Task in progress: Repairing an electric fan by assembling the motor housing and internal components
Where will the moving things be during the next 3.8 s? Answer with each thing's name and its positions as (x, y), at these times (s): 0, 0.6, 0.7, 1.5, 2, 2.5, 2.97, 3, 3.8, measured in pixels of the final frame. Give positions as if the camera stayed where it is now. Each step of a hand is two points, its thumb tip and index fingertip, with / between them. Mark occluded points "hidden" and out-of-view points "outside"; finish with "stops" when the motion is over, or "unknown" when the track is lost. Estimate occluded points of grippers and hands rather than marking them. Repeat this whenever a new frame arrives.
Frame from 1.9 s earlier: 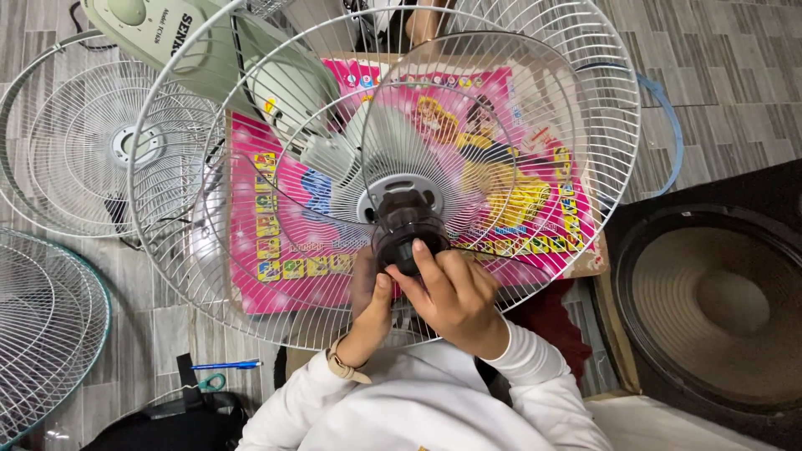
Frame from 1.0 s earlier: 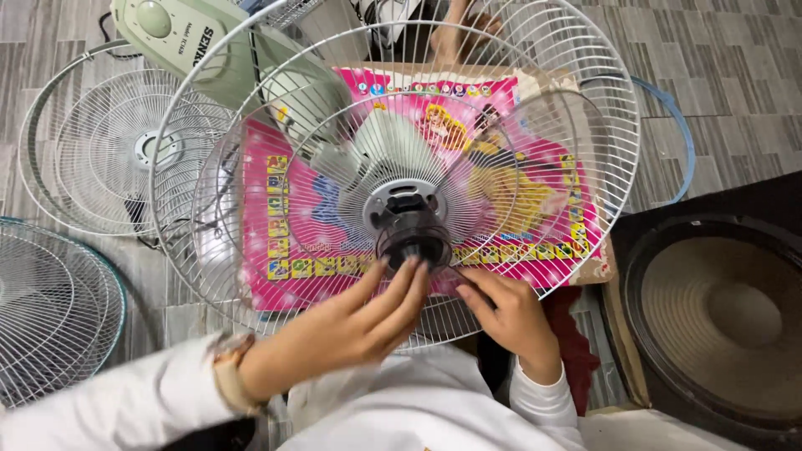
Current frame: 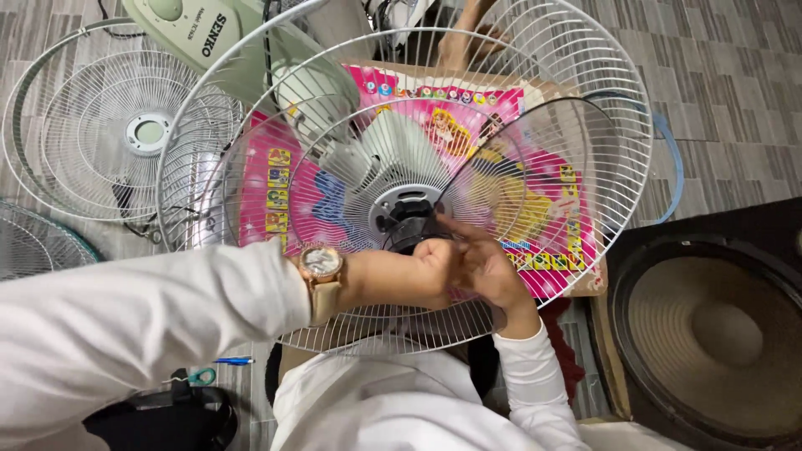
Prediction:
translucent fan blade: (414, 241) (413, 239) (414, 239) (414, 245) (414, 257) (411, 258) (410, 262) stops
black blade cap nut: hidden hidden hidden (420, 258) (413, 278) (413, 278) (413, 278) (413, 278) (423, 280)
left hand: (430, 254)/(420, 265) (425, 241)/(414, 252) (429, 241)/(413, 252) (430, 256)/(415, 256) (354, 331)/(351, 322) (327, 295)/(327, 242) (366, 252)/(383, 213) (367, 250)/(387, 211) (376, 274)/(395, 221)
right hand: (449, 285)/(444, 220) (451, 276)/(439, 222) (451, 276)/(438, 222) (446, 291)/(435, 244) (445, 291)/(433, 242) (443, 294)/(435, 245) (438, 293)/(435, 253) (438, 293)/(436, 252) (431, 302)/(450, 278)

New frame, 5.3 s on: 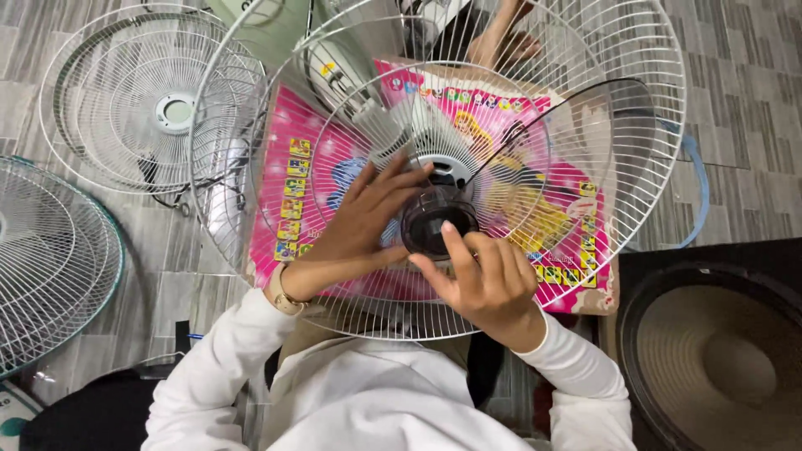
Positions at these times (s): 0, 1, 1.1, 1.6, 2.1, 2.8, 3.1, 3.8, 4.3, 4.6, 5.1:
translucent fan blade: (437, 215) (425, 213) (423, 207) (425, 212) (427, 209) (428, 203) (433, 205) stops
left hand: (427, 259)/(429, 187) (434, 252)/(433, 186) (434, 256)/(432, 188) (435, 245)/(421, 174) (436, 238)/(427, 176) (431, 230)/(427, 176) (428, 245)/(435, 180) (436, 268)/(444, 189) (442, 232)/(440, 188) stops
right hand: (420, 252)/(451, 219) (408, 242)/(426, 245) (405, 248)/(423, 247) (406, 233)/(431, 216) (432, 214)/(435, 221) (417, 208)/(447, 237) (419, 226)/(439, 239) (427, 252)/(434, 251) (424, 246)/(439, 252) (420, 237)/(440, 250) (421, 223)/(444, 252)

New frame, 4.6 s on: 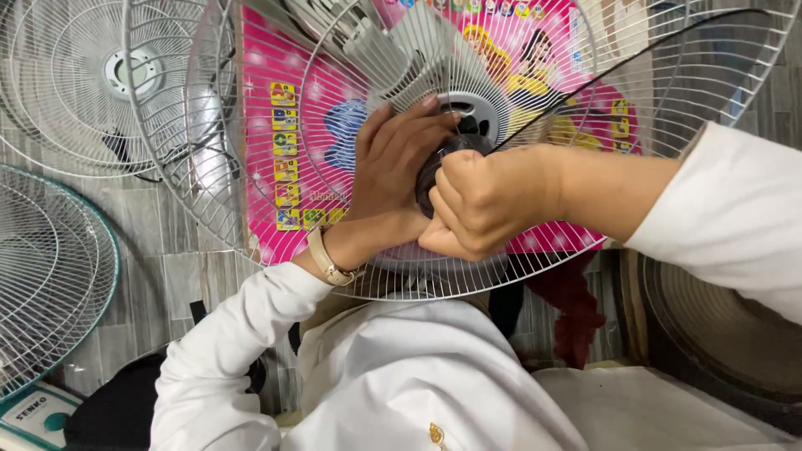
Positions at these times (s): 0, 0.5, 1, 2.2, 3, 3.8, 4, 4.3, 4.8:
translucent fan blade: (451, 157) (449, 159) (448, 158) (456, 176) (467, 187) (463, 176) (462, 176) (462, 174) (452, 174)
pale green fan with white rear grille: (449, 85) (446, 85) (448, 80) (457, 107) (468, 99) (452, 90) (450, 90) (456, 90) (436, 89)
left hand: (455, 177)/(452, 137) (458, 183)/(450, 134) (457, 179)/(449, 131) (454, 218)/(465, 149) (471, 231)/(470, 143) (474, 225)/(466, 134) (475, 223)/(465, 135) (477, 228)/(463, 132) (470, 231)/(408, 117)
right hand: (436, 195)/(462, 209) (437, 180)/(468, 212) (439, 175)/(469, 205) (437, 225)/(456, 230) (455, 288)/(471, 273) (489, 266)/(490, 272) (487, 267)/(488, 270) (487, 268)/(491, 275) (484, 269)/(490, 281)

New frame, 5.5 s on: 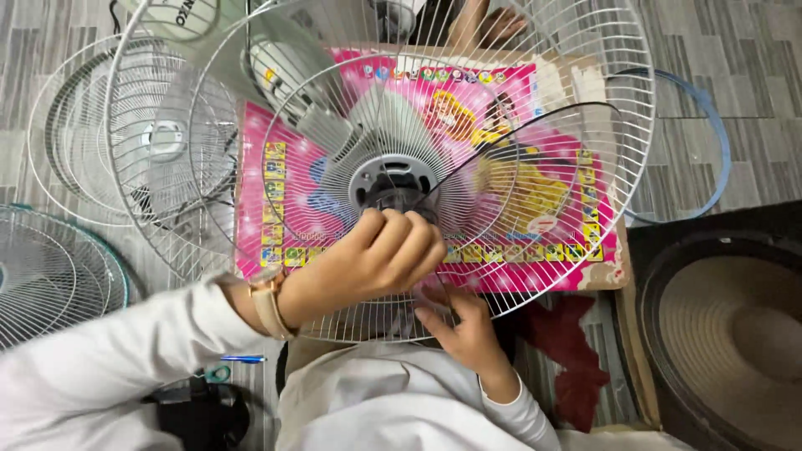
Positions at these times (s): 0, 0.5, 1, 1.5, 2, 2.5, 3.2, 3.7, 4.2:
translucent fan blade: (401, 213) (397, 221) (394, 215) (392, 226) (395, 222) (395, 223) (385, 232) stops
pale green fan with white rear grille: (391, 150) (385, 160) (388, 155) (385, 158) (383, 153) (385, 156) (378, 165) stops
left hand: (432, 232)/(418, 222) (422, 254)/(415, 262) (418, 249)/(419, 262) (286, 329)/(294, 281) (323, 309)/(333, 273) (356, 326)/(357, 299) (391, 328)/(381, 326) (370, 341)/(351, 336) (369, 337)/(355, 339)
right hand: (416, 311)/(423, 296) (441, 254)/(422, 242) (449, 230)/(438, 233) (424, 275)/(437, 224) (426, 277)/(448, 223) (427, 280)/(448, 226) (423, 318)/(427, 310) (371, 318)/(371, 305) (380, 327)/(377, 324)

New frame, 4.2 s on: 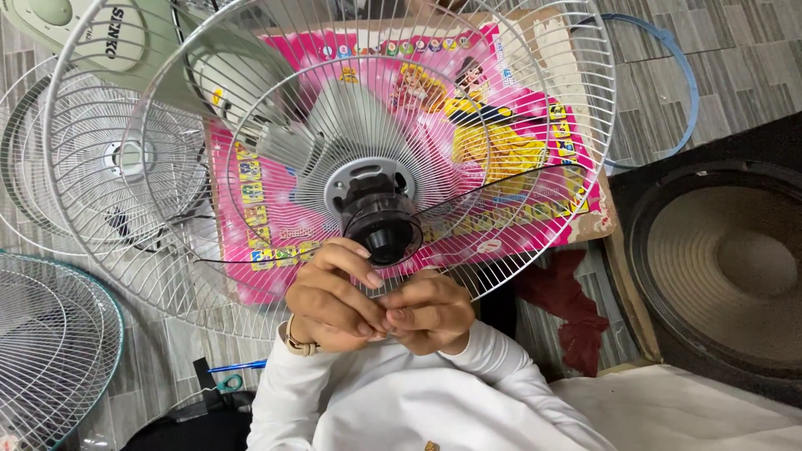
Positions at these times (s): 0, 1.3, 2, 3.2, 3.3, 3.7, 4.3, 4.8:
translucent fan blade: (380, 224) (380, 224) (380, 224) (367, 231) (367, 225) (360, 230) (363, 228) (369, 226)
black blade cap nut: (383, 241) (383, 241) (383, 241) (368, 248) (367, 242) (359, 249) hidden hidden
left hand: (380, 335)/(366, 339) (379, 343)/(367, 348) (384, 343)/(371, 348) (345, 314)/(343, 311) (331, 291)/(315, 289) (378, 273)/(330, 225) (356, 276)/(338, 197) (363, 278)/(346, 199)
right hand: (389, 321)/(385, 318) (391, 323)/(389, 317) (391, 325)/(392, 320) (358, 262)/(357, 252) (359, 256)/(358, 249) (359, 275)/(352, 259) (352, 273)/(355, 263) (362, 272)/(367, 261)

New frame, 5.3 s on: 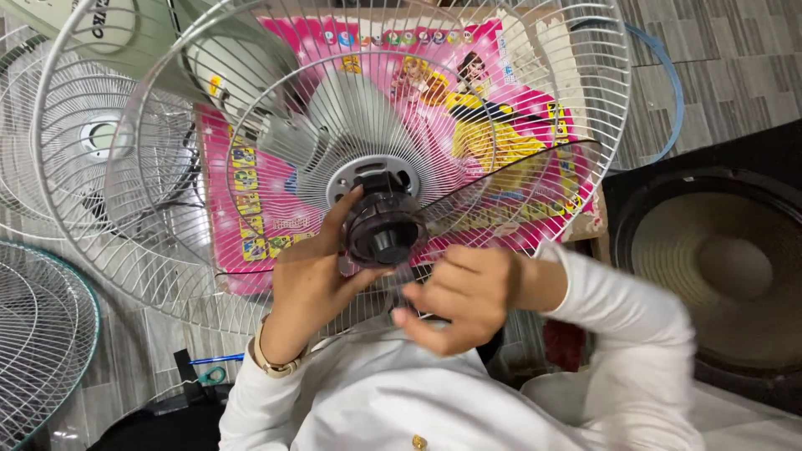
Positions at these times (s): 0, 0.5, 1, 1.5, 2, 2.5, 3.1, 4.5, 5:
left hand: (387, 270)/(357, 191) (401, 268)/(362, 187) (402, 270)/(359, 189) (393, 286)/(390, 267) (377, 228)/(377, 230) (390, 228)/(379, 242) (393, 228)/(381, 244) (387, 236)/(379, 244) (339, 279)/(304, 282)
right hand: (402, 290)/(394, 311) (450, 258)/(441, 240) (405, 260)/(409, 248) (406, 263)/(416, 212) (401, 264)/(407, 219) (406, 242)/(403, 225) (428, 250)/(410, 218) (403, 241)/(392, 232) (429, 248)/(397, 201)

